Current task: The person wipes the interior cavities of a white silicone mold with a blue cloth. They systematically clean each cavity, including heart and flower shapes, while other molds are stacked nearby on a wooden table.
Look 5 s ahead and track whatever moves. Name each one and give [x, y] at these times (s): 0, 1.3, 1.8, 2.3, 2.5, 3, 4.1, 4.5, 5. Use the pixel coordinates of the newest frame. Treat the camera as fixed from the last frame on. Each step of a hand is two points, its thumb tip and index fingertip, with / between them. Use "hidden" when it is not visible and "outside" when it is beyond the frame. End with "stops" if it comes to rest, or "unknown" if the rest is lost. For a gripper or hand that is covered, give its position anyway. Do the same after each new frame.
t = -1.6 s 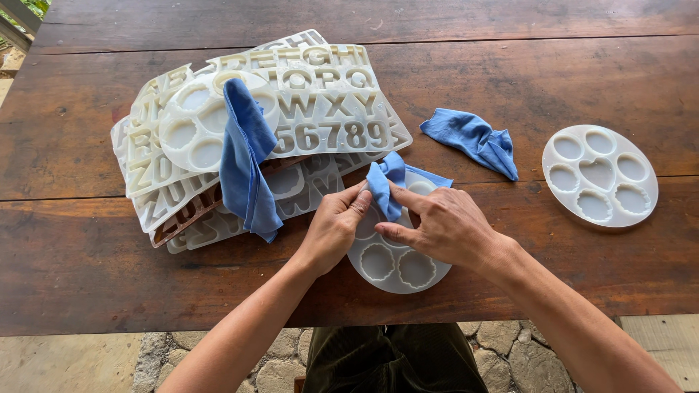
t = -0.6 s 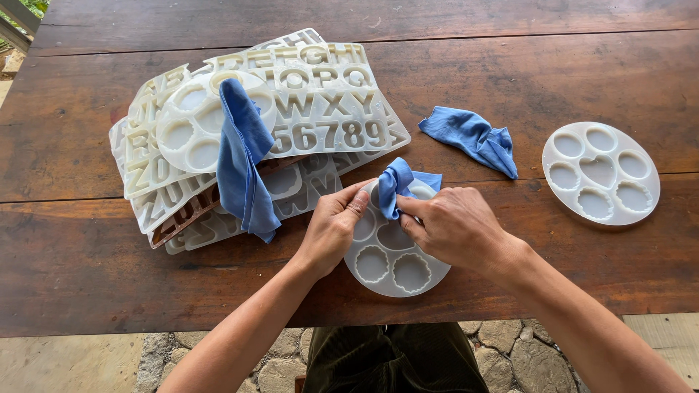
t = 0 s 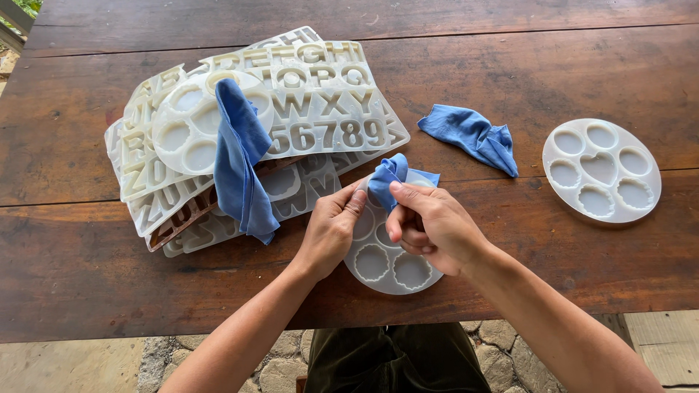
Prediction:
blue cloth: [392, 179] [395, 178] [389, 170] [383, 169] [377, 173] [381, 182] [416, 147] [471, 142] [400, 187]
right hand: [396, 185]/[379, 200] [401, 212]/[404, 199] [393, 194]/[385, 171] [392, 189]/[375, 169] [388, 197]/[370, 177] [391, 210]/[372, 202] [442, 137]/[432, 159] [481, 116]/[488, 129] [433, 168]/[402, 178]

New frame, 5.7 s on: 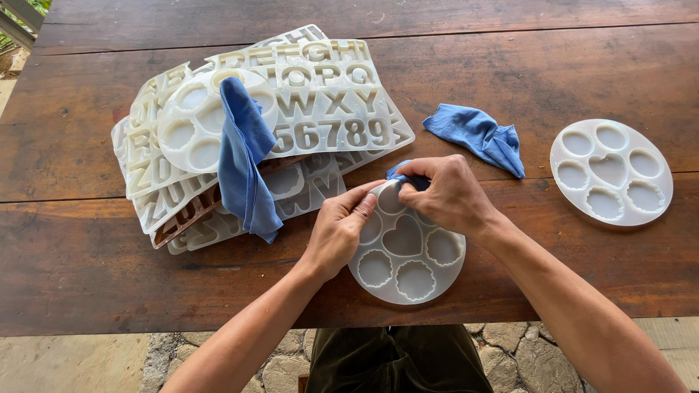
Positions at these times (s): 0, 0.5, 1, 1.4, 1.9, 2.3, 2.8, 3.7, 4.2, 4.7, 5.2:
blue cloth: [411, 176] [411, 177] [411, 177] [403, 177] [392, 171] [410, 182] [418, 196] [429, 177] [430, 182] stops
right hand: [403, 189]/[393, 179] [403, 185]/[398, 180] [404, 187]/[404, 183] [398, 187]/[389, 180] [384, 189]/[384, 189] [401, 189]/[390, 176] [408, 214]/[402, 203] [406, 195]/[399, 192] [397, 215]/[395, 207] [381, 208]/[374, 197] [387, 213]/[391, 207]

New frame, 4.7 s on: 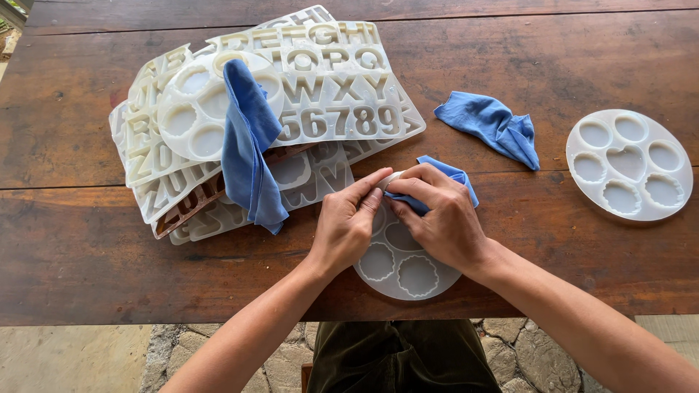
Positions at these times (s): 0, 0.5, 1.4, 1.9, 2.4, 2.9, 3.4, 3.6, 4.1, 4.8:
blue cloth: [439, 179] [437, 175] [439, 174] [440, 171] [429, 186] [420, 191] [417, 179] [443, 144] [427, 184] [457, 172]
right hand: [389, 200]/[383, 188] [395, 205]/[400, 199] [386, 191]/[383, 187] [402, 206]/[402, 209] [412, 192]/[410, 180] [410, 202]/[415, 192] [404, 174]/[406, 168] [420, 127]/[426, 124] [412, 182]/[410, 175] [412, 206]/[411, 203]

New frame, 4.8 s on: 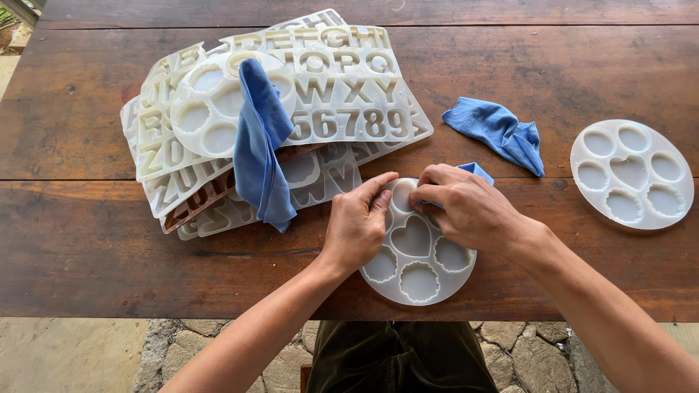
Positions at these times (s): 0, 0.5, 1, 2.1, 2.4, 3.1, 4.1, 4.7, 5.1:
blue cloth: [464, 176] [452, 175] [452, 174] [433, 183] [431, 182] [435, 178] [451, 157] [445, 169] [448, 155]
right hand: [419, 208]/[418, 205] [396, 204]/[391, 197] [411, 212]/[400, 205] [399, 188]/[404, 186] [408, 176]/[413, 176] [412, 209]/[411, 203] [402, 179]/[400, 177] [427, 191]/[421, 180] [411, 186]/[412, 186]

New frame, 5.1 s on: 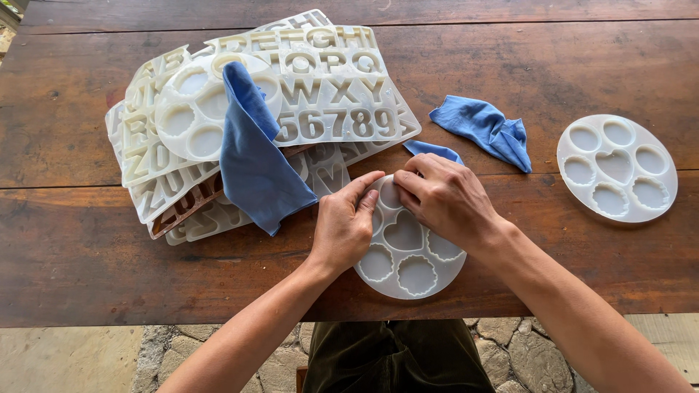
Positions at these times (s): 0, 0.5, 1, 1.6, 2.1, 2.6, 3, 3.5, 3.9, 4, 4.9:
round white silicone mold: [406, 235] [406, 237] [403, 237] [406, 233] [403, 236] [402, 238] [406, 237] [404, 238] [404, 239] [404, 240] [397, 256]
blue cloth: [435, 154] [438, 159] [423, 166] [431, 156] [435, 156] [437, 164] [427, 148] [435, 162] [445, 161] [438, 171] [439, 191]
left hand: [373, 189]/[383, 169] [375, 190]/[383, 170] [373, 189]/[383, 169] [373, 191]/[384, 173] [371, 189]/[383, 171] [372, 189]/[383, 170] [373, 192]/[384, 172] [373, 192]/[384, 172] [375, 193]/[386, 174] [373, 193]/[385, 173] [378, 190]/[403, 187]
right hand: [400, 186]/[401, 185] [407, 203]/[408, 202] [380, 196]/[382, 194] [404, 186]/[411, 191] [410, 190]/[414, 195] [383, 205]/[389, 204] [388, 175]/[394, 173] [401, 205]/[402, 207] [401, 209]/[410, 209] [404, 212]/[405, 218] [419, 191]/[418, 187]

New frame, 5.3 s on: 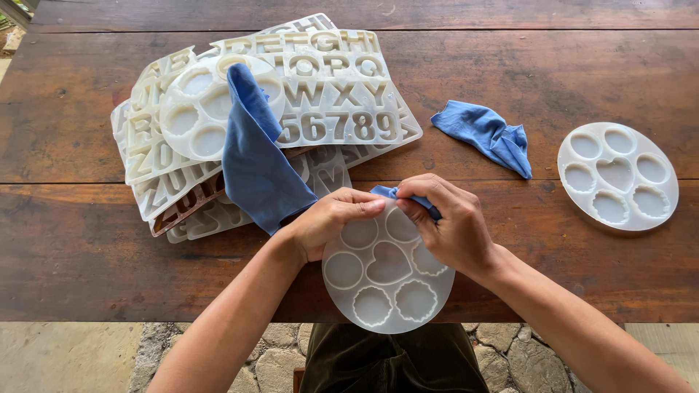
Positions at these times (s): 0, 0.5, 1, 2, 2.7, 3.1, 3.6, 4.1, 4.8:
round white silicone mold: [389, 265] [392, 257] [393, 253] [395, 250] [405, 247] [404, 246] [405, 243] [407, 243] [405, 250]
blue cloth: [413, 200] [423, 184] [431, 182] [426, 176] [414, 178] [419, 171] [432, 170] [439, 156] [450, 168]
left hand: [387, 205]/[403, 211] [386, 196]/[405, 200] [382, 193]/[398, 202] [385, 192]/[401, 196] [386, 195]/[403, 198] [383, 191]/[401, 194] [384, 193]/[403, 189] stops
right hand: [400, 200]/[395, 197] [400, 204]/[397, 207] [397, 225]/[389, 220] [398, 207]/[389, 204] [397, 191]/[404, 187] [386, 202]/[390, 197] [413, 192]/[415, 192] [412, 190]/[416, 191] [406, 219]/[409, 218]

